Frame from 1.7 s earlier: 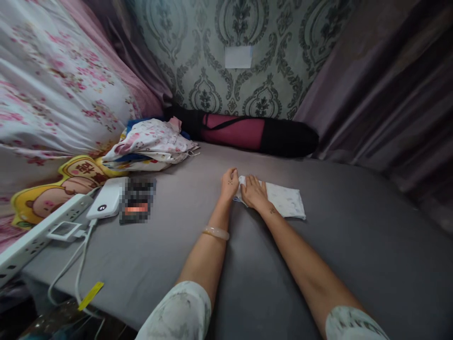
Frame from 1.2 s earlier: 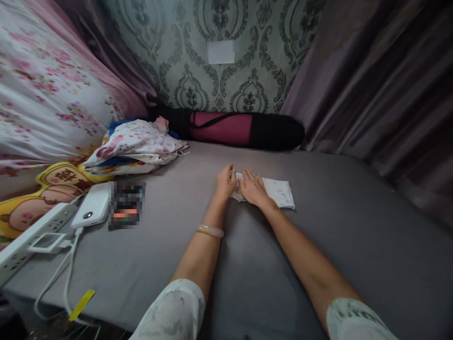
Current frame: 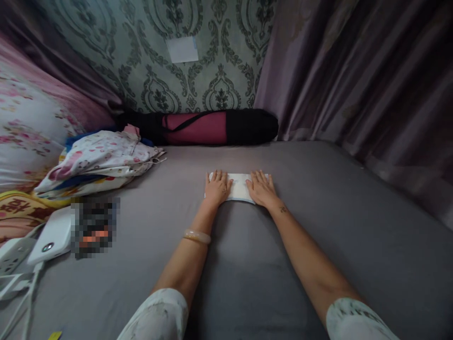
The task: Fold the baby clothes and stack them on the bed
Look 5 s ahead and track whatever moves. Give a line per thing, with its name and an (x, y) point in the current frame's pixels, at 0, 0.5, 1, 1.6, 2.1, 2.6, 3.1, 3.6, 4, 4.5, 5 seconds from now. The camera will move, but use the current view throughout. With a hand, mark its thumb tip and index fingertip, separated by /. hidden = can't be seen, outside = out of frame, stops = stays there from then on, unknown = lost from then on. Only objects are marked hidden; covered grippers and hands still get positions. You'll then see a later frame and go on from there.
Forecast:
white baby garment with blue trim: (239, 187) (246, 193) (255, 203) (263, 204) outside (439, 225) (445, 223) (431, 224) (448, 229) (420, 225) (429, 232)
left hand: (231, 181)/(227, 173) (225, 180)/(219, 173) (212, 183)/(208, 185) (215, 183)/(211, 184) (249, 176)/(246, 174) (341, 203)/(336, 196) (364, 217)/(355, 209) (374, 220)/(349, 214) (360, 226)/(353, 224) (282, 208)/(284, 211) (149, 171)/(151, 170)
right hand: (248, 181)/(252, 173) (253, 181)/(257, 174) (274, 183)/(270, 185) (260, 185)/(262, 187) (297, 187)/(294, 188) (416, 211)/(406, 207) (436, 210)/(427, 208) (429, 216)/(437, 218) (375, 204)/(377, 201) (347, 199)/(343, 198) unknown

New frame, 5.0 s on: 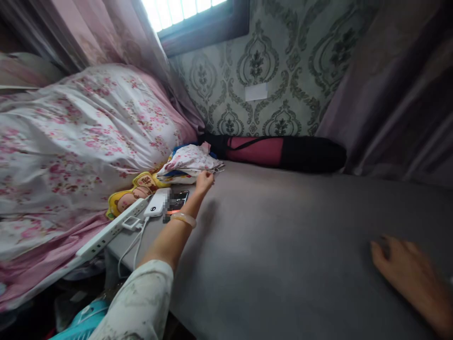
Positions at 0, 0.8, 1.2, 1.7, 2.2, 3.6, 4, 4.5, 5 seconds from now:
pink heart-print long-sleeve baby shirt: (190, 158) (196, 156) (217, 144) (288, 178) (291, 178) (305, 184) (326, 170) (331, 166) (318, 170)
left hand: (214, 177)/(216, 177) (189, 161)/(186, 160) (217, 122)/(215, 125) (300, 119)/(294, 120) (293, 141)/(306, 126) (272, 132)/(266, 134) (277, 132)/(274, 135) (283, 124)/(278, 128) (279, 118)/(272, 127)

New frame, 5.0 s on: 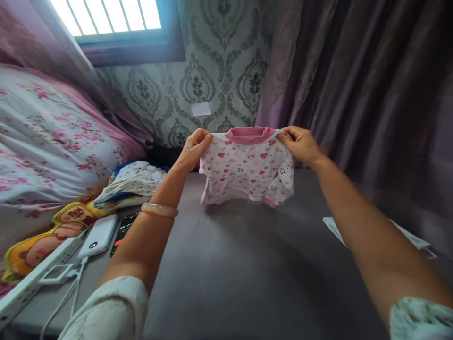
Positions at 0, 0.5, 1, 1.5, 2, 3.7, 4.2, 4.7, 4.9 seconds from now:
pink heart-print long-sleeve baby shirt: (246, 170) (250, 195) (240, 251) (237, 239) (237, 228) (234, 224) stops
left hand: (214, 136)/(211, 142) (191, 136)/(188, 134) (213, 197)/(211, 202) (216, 194)/(213, 196) (217, 188)/(215, 189) (260, 199)/(261, 196) (263, 201)/(261, 193) stops
right hand: (275, 133)/(275, 136) (307, 138)/(303, 136) (260, 196)/(263, 200) (254, 195)/(257, 198) (253, 189)/(254, 190) (287, 220)/(294, 222) (298, 201)/(298, 192) (300, 214)/(297, 215) (307, 222)/(308, 221)

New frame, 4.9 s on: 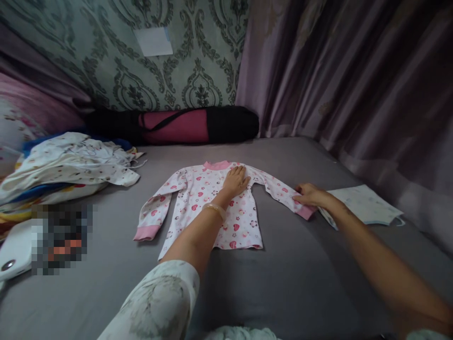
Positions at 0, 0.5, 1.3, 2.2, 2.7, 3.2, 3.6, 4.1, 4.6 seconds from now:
left hand: (249, 178)/(245, 168) (249, 178)/(246, 168) (252, 180)/(250, 171) (253, 181)/(252, 172) (251, 181)/(249, 172) (253, 180)/(251, 172) (253, 180)/(251, 171) (228, 186)/(228, 179) (190, 214)/(194, 201)
right hand: (293, 198)/(294, 196) (305, 166)/(304, 166) (300, 168)/(301, 169) (251, 163)/(249, 165) (252, 172)/(247, 168) (268, 175)/(269, 169) (284, 172)/(286, 168) (236, 178)/(238, 169) (220, 173)/(224, 165)

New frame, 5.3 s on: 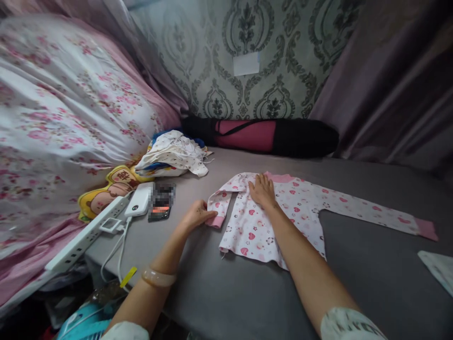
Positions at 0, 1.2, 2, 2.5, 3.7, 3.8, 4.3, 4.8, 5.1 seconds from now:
left hand: (216, 213)/(209, 212) (198, 179)/(200, 175) (241, 182)/(240, 175) (230, 175)/(228, 168) (272, 186)/(272, 178) (272, 186)/(272, 178) (272, 232)/(271, 214) (231, 227)/(228, 221) (232, 237)/(226, 237)
right hand: (250, 182)/(257, 176) (250, 182)/(256, 175) (249, 182)/(256, 175) (249, 182)/(256, 176) (276, 191)/(279, 181) (276, 190)/(278, 181) (277, 230)/(275, 212) (325, 243)/(323, 255) (318, 264)/(329, 282)

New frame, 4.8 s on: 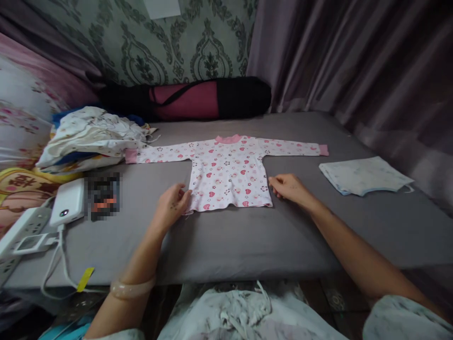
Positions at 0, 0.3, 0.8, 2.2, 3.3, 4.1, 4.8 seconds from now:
left hand: (191, 191)/(189, 188) (193, 199)/(189, 202) (191, 196)/(184, 200) (242, 197)/(237, 183) (226, 188)/(230, 186) (190, 184)/(187, 190) (179, 188)/(180, 190)
right hand: (268, 178)/(269, 188) (264, 194)/(272, 203) (266, 191)/(267, 193) (239, 180)/(238, 169) (253, 214)/(238, 199) (191, 170)/(194, 159) (183, 192)/(190, 176)

